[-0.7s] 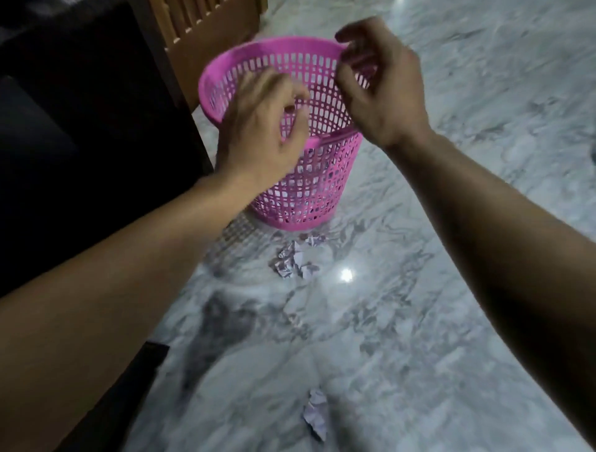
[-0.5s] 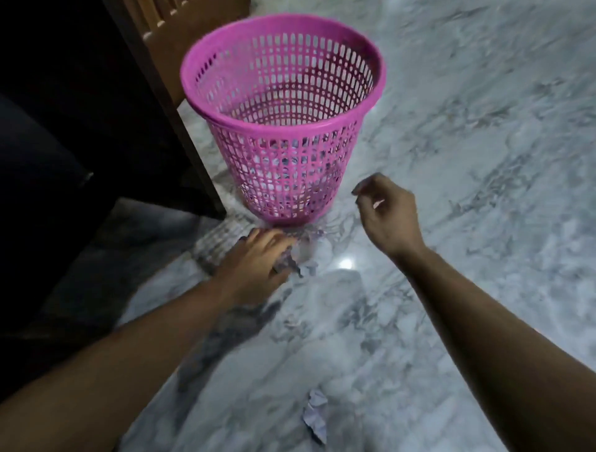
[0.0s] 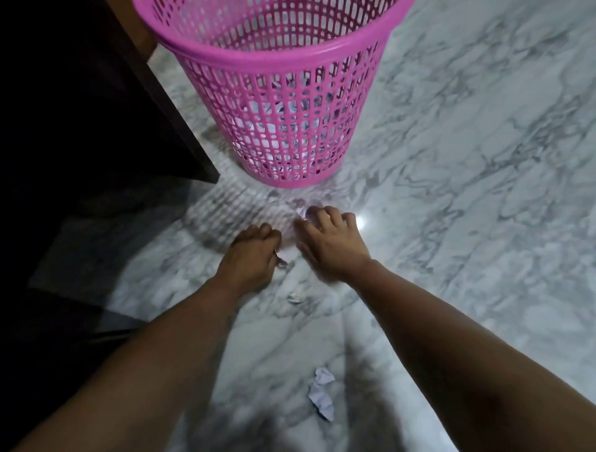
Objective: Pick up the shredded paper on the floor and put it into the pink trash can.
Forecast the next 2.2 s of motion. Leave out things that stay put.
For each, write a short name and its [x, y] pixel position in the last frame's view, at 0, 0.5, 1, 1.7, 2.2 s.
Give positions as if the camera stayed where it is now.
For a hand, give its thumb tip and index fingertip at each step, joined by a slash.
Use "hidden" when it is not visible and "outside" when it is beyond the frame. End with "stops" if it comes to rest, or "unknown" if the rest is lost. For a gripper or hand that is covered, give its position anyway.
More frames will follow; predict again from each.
long crumpled white paper piece: [322, 394] [322, 394] [312, 392] [350, 202] hidden
left hand: [274, 255]/[273, 249] [278, 278]/[254, 289] [308, 308]/[300, 286] [293, 191]/[300, 196] outside
right hand: [302, 242]/[304, 220] [315, 305]/[332, 304] [302, 409]/[314, 374] [329, 192]/[352, 211] outside

